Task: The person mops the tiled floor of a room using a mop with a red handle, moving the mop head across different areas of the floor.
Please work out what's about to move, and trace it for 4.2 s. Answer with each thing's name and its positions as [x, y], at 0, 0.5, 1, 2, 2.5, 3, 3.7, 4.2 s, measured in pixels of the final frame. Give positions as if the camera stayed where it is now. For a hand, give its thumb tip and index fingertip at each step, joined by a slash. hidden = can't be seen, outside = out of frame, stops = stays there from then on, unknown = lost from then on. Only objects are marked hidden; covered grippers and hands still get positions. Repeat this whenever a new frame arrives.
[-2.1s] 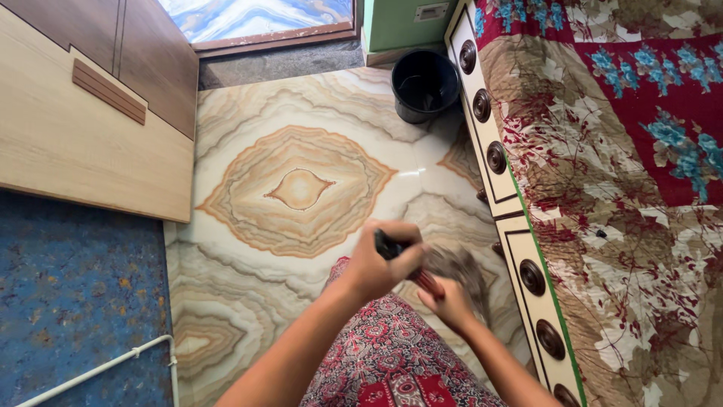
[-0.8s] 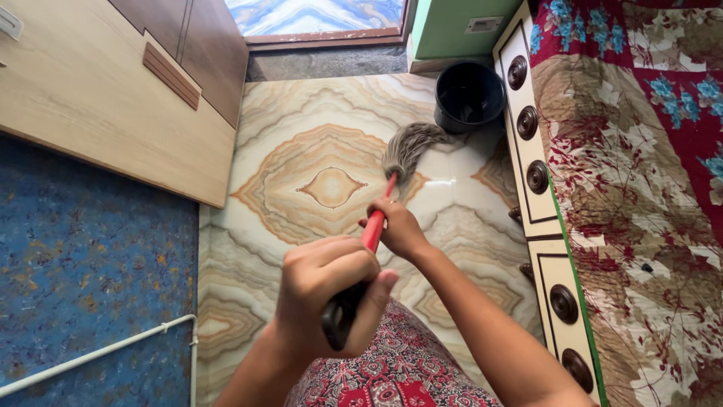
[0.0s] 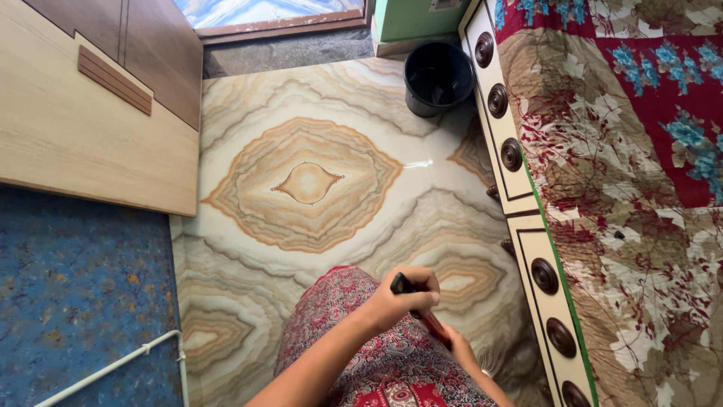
string mop with red handle: [444, 336] [396, 227] [347, 193] [444, 315] [409, 191] [406, 224] [436, 314] [390, 212]
left hand: [433, 296]/[429, 302] [350, 279]/[340, 280] [369, 285]/[360, 272] [439, 280]/[434, 281] [377, 261]/[369, 255] [379, 252]/[382, 237] [433, 257]/[434, 266] [367, 294]/[366, 289]
right hand: [430, 340]/[431, 310] [396, 232]/[395, 218] [340, 209]/[344, 195] [436, 327]/[441, 311] [407, 204]/[402, 186] [386, 236]/[395, 228] [433, 322]/[432, 307] [391, 215]/[390, 198]

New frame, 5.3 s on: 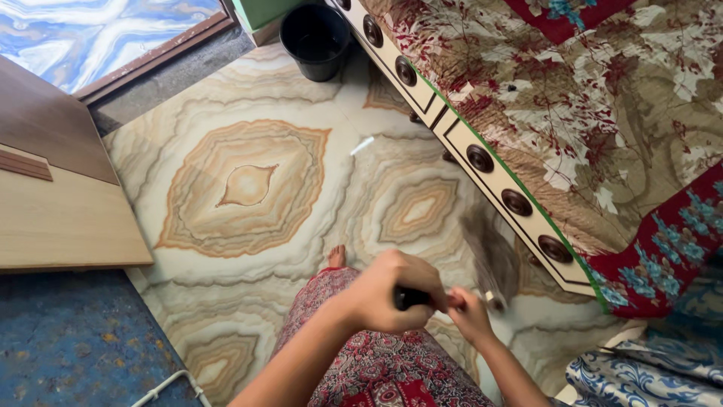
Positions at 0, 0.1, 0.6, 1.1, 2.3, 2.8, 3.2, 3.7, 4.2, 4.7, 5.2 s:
string mop with red handle: [455, 301] [458, 326] [363, 283] [191, 208] [370, 334] [252, 251] [236, 244] [395, 326] [431, 318] [311, 228] [313, 263]
left hand: [418, 313]/[434, 305] [424, 325]/[437, 322] [269, 300]/[284, 294] [67, 335]/[67, 328] [239, 319]/[247, 328] [124, 379]/[102, 388] [159, 360]/[129, 381] [342, 366]/[344, 361] [359, 325]/[358, 334] [323, 357]/[299, 353] [321, 382]/[282, 395]
right hand: [446, 305]/[451, 302] [449, 329]/[453, 326] [380, 284]/[378, 276] [247, 213]/[235, 201] [381, 331]/[387, 328] [273, 240]/[284, 237] [259, 246]/[271, 239] [401, 327]/[404, 318] [430, 316]/[431, 297] [325, 232]/[320, 213] [316, 269]/[327, 257]

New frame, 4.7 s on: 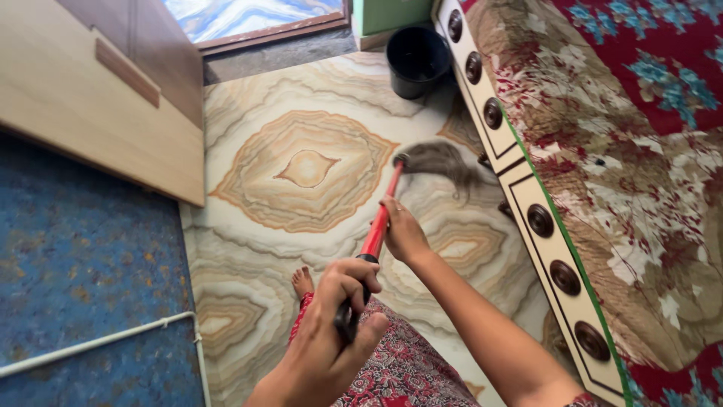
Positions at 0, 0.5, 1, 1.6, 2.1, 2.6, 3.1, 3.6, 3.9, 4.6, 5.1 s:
string mop with red handle: [385, 208] [381, 238] [456, 356] [406, 320] [324, 232] [374, 247] [365, 263] [255, 139] [209, 131] [348, 267] [355, 294]
left hand: [383, 320]/[360, 307] [389, 335]/[352, 331] [424, 371]/[424, 357] [317, 338]/[319, 352] [312, 334]/[303, 339] [316, 292]/[305, 283] [287, 205]/[288, 218] [122, 156]/[100, 152] [81, 134]/[58, 129] [262, 215]/[271, 215] [295, 234]/[306, 232]
right hand: [382, 222]/[385, 202] [365, 251]/[379, 245] [441, 357]/[452, 359] [394, 313]/[402, 315] [325, 236]/[330, 229] [371, 256]/[384, 254] [373, 279]/[388, 266] [286, 180]/[286, 162] [243, 168]/[248, 159] [360, 294]/[369, 291] [367, 313]/[365, 314]

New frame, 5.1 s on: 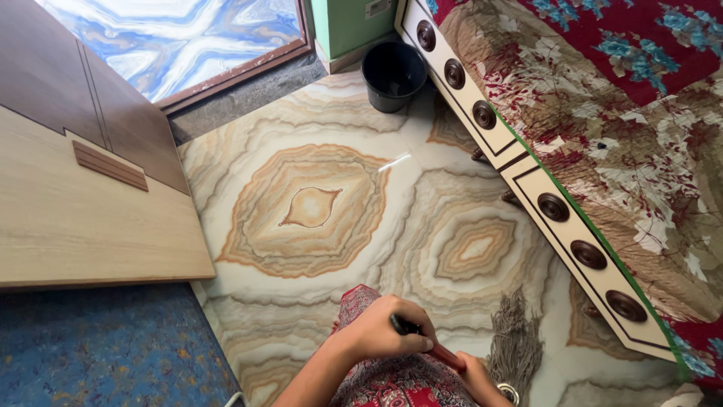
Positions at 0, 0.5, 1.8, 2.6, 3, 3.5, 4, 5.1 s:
string mop with red handle: [460, 364] [430, 324] [450, 340] [366, 247] [309, 260] [401, 319] [421, 340] [441, 294]
left hand: [423, 351]/[428, 341] [311, 334]/[307, 336] [416, 377]/[406, 360] [311, 364]/[289, 361] [308, 395]/outside outside/[346, 399] [287, 353]/[294, 366] outside
right hand: [451, 362]/[448, 363] [427, 329]/[425, 309] [441, 347]/[444, 335] [374, 254]/[368, 239] [319, 261]/[311, 254] [405, 320]/[401, 309] [420, 343]/[420, 324] [409, 298]/[409, 290]

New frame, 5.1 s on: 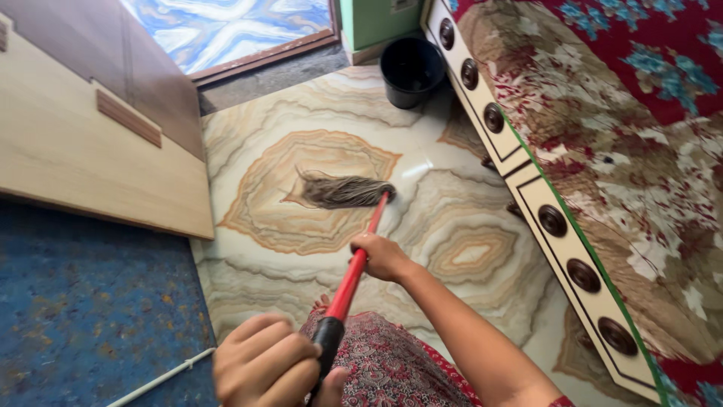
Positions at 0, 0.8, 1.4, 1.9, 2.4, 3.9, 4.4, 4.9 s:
string mop with red handle: [361, 253] outside [466, 319] [377, 273] [407, 351] [252, 180] [349, 239] [280, 69]
left hand: [340, 361]/[307, 368] outside [416, 334]/[406, 343] [286, 369]/[273, 363] [358, 319]/[358, 320] [146, 220]/[115, 225] [262, 164]/[254, 177] [192, 48]/[178, 51]
right hand: [353, 265]/[355, 257] outside [430, 314]/[433, 310] [347, 278]/[361, 274] [400, 358]/[411, 347] [287, 213]/[285, 202] [372, 270]/[378, 253] [316, 128]/[313, 106]

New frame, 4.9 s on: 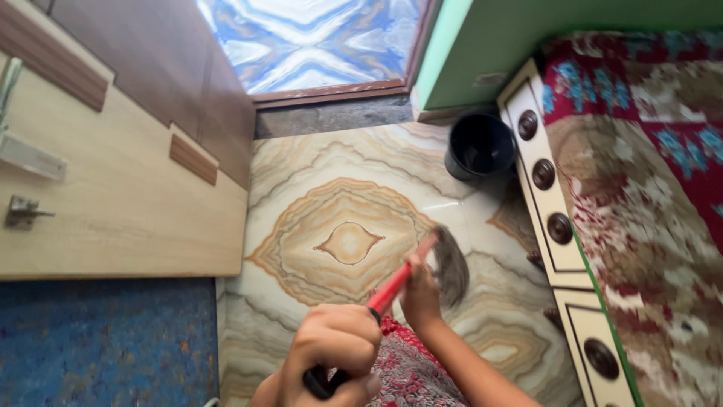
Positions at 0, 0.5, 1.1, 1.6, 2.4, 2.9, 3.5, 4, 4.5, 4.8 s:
string mop with red handle: [408, 268] [292, 223] [390, 239] [456, 259] [286, 323] outside outside outside outside outside
left hand: [381, 390]/[354, 370] [350, 308]/[323, 315] [367, 275]/[349, 287] [405, 225]/[398, 248] outside outside outside outside outside outside
right hand: [403, 281]/[408, 260] [306, 244]/[293, 231] [395, 271]/[391, 262] [454, 279]/[445, 273] [305, 310]/[299, 309] outside [350, 405]/[349, 392] [452, 386]/[456, 357] [379, 380]/[385, 337] outside/[323, 404]

